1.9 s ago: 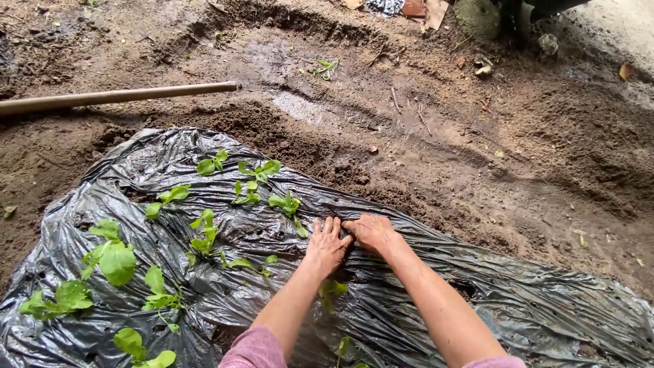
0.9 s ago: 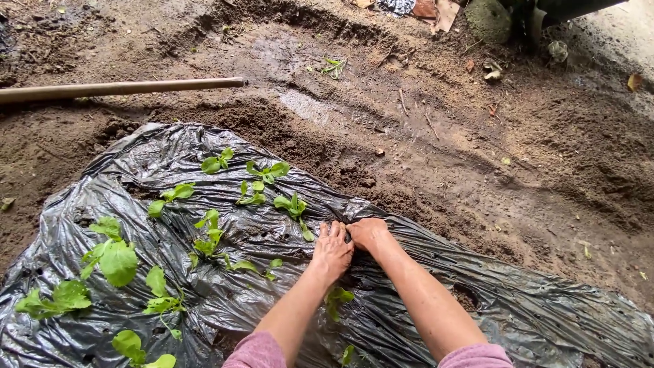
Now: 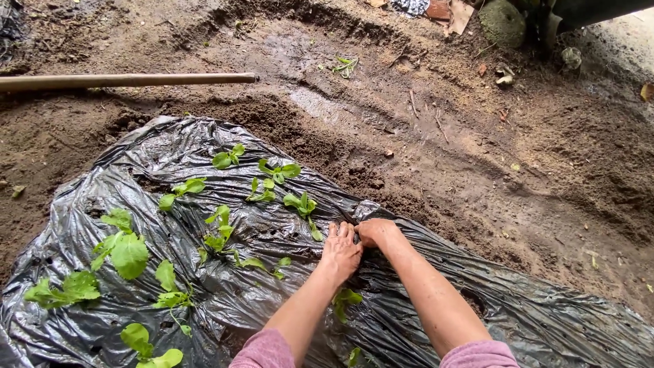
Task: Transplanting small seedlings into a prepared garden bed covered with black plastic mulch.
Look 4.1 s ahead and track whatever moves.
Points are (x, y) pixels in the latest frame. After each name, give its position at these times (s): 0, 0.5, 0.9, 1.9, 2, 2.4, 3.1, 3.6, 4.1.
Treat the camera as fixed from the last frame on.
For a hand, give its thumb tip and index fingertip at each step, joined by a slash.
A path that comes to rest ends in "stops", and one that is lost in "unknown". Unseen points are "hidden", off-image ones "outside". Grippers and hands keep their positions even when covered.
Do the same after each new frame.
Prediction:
left hand: (357, 255)/(359, 252) (355, 255)/(360, 251) (356, 256)/(361, 253) (358, 256)/(360, 253) (357, 257)/(359, 254) (356, 256)/(355, 250) (360, 255)/(352, 248) (356, 253)/(361, 251) (346, 242)/(355, 236)
right hand: (362, 237)/(356, 235) (367, 244)/(364, 236) (368, 233)/(353, 232) (363, 242)/(353, 240) (365, 240)/(353, 240) (362, 240)/(360, 239) (357, 245)/(355, 234) (390, 235)/(377, 219) outside

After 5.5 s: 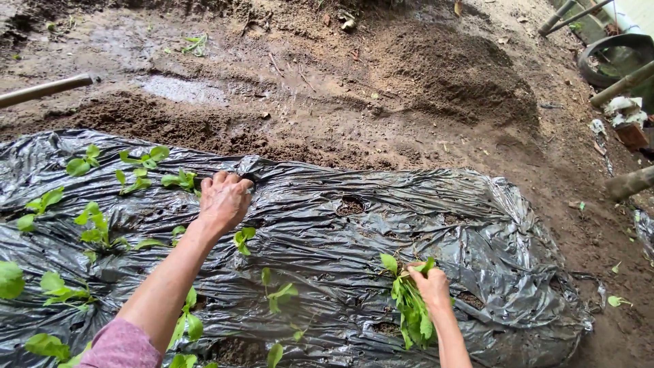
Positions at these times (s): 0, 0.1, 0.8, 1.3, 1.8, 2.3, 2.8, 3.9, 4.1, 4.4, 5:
single leafy seedling: (407, 270) (410, 269) (345, 233) (272, 174) (277, 178) (330, 206) (286, 172) (257, 167) (251, 166) stops
left hand: (248, 194)/(250, 185) (250, 195)/(253, 188) (275, 201)/(275, 196) (228, 183)/(227, 183) (238, 176)/(241, 173) (234, 152)/(244, 159) (240, 182)/(243, 185) (244, 176)/(248, 177) (236, 184)/(240, 184) (231, 186)/(237, 186) (234, 190)/(235, 190)
right hand: (411, 271)/(410, 272) (413, 270)/(411, 270) (343, 224)/(338, 223) (270, 163)/(279, 166) (277, 167)/(280, 167) (331, 197)/(328, 195) (287, 163)/(286, 162) (257, 160)/(258, 164) (251, 167)/(250, 166) (238, 177)/(258, 178) (253, 176)/(253, 175)

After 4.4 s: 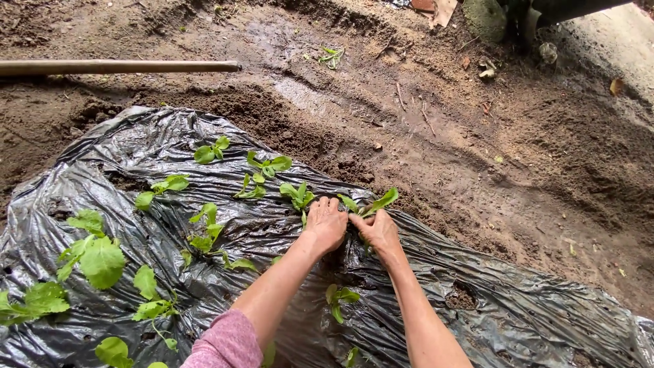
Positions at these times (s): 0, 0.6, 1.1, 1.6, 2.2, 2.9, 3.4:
single leafy seedling: (366, 209) (360, 202) (378, 197) (371, 202) (373, 203) (361, 204) (360, 206)
left hand: (335, 223)/(339, 223) (336, 229)/(334, 226) (352, 221)/(348, 228) (352, 220)/(342, 227) (352, 221)/(341, 227) (345, 220)/(342, 221) (344, 227)/(339, 231)
right hand: (347, 218)/(364, 222) (357, 218)/(356, 215) (366, 212)/(368, 210) (360, 219)/(361, 215) (357, 219)/(359, 216) (349, 221)/(351, 219) (351, 225)/(355, 222)

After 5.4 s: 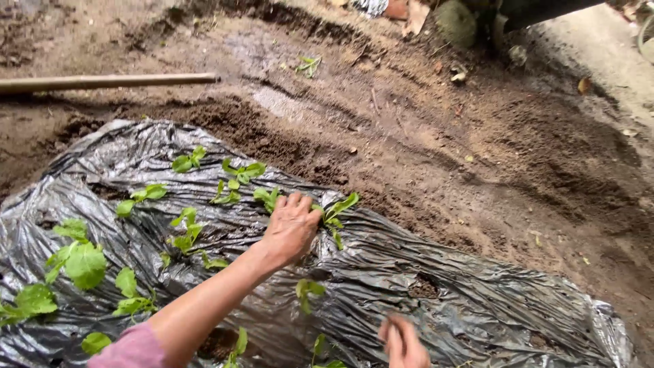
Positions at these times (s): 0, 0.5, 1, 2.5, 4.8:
left hand: (305, 221)/(312, 221) outside outside outside unknown

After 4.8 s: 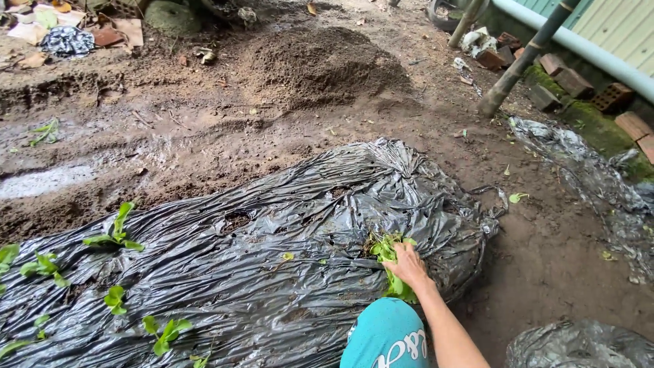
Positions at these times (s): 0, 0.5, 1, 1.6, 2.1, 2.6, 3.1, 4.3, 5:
right hand: (385, 261)/(394, 247) (273, 306)/(270, 290) (271, 352)/(276, 346) (265, 348)/(263, 338) (266, 350)/(267, 342) (272, 328)/(276, 322) (294, 335)/(290, 325) (280, 346)/(266, 343) (276, 344)/(279, 343)

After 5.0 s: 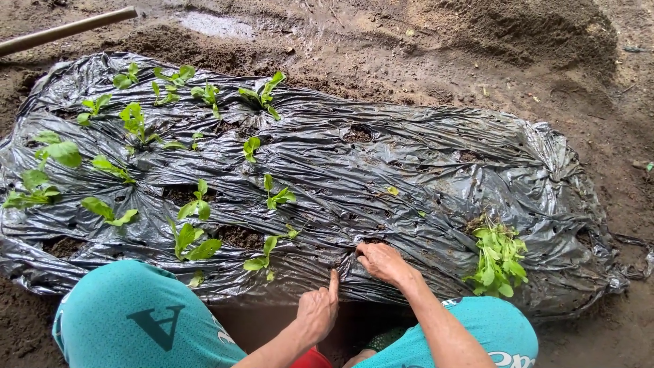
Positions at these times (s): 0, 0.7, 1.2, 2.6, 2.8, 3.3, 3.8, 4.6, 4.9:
left hand: (328, 302)/(333, 269) (325, 305)/(334, 274) (328, 301)/(333, 273) (334, 294)/(337, 292) (324, 273)/(331, 272) (322, 269)/(329, 256) (320, 271)/(330, 253) (336, 297)/(341, 288) (334, 292)/(335, 293)
right hand: (358, 258)/(360, 258) (349, 266)/(344, 267) (360, 276)/(337, 265) (347, 270)/(347, 269) (347, 274)/(348, 274) (365, 282)/(341, 271) (358, 279)/(342, 273) (340, 265)/(345, 265) (354, 259)/(352, 251)

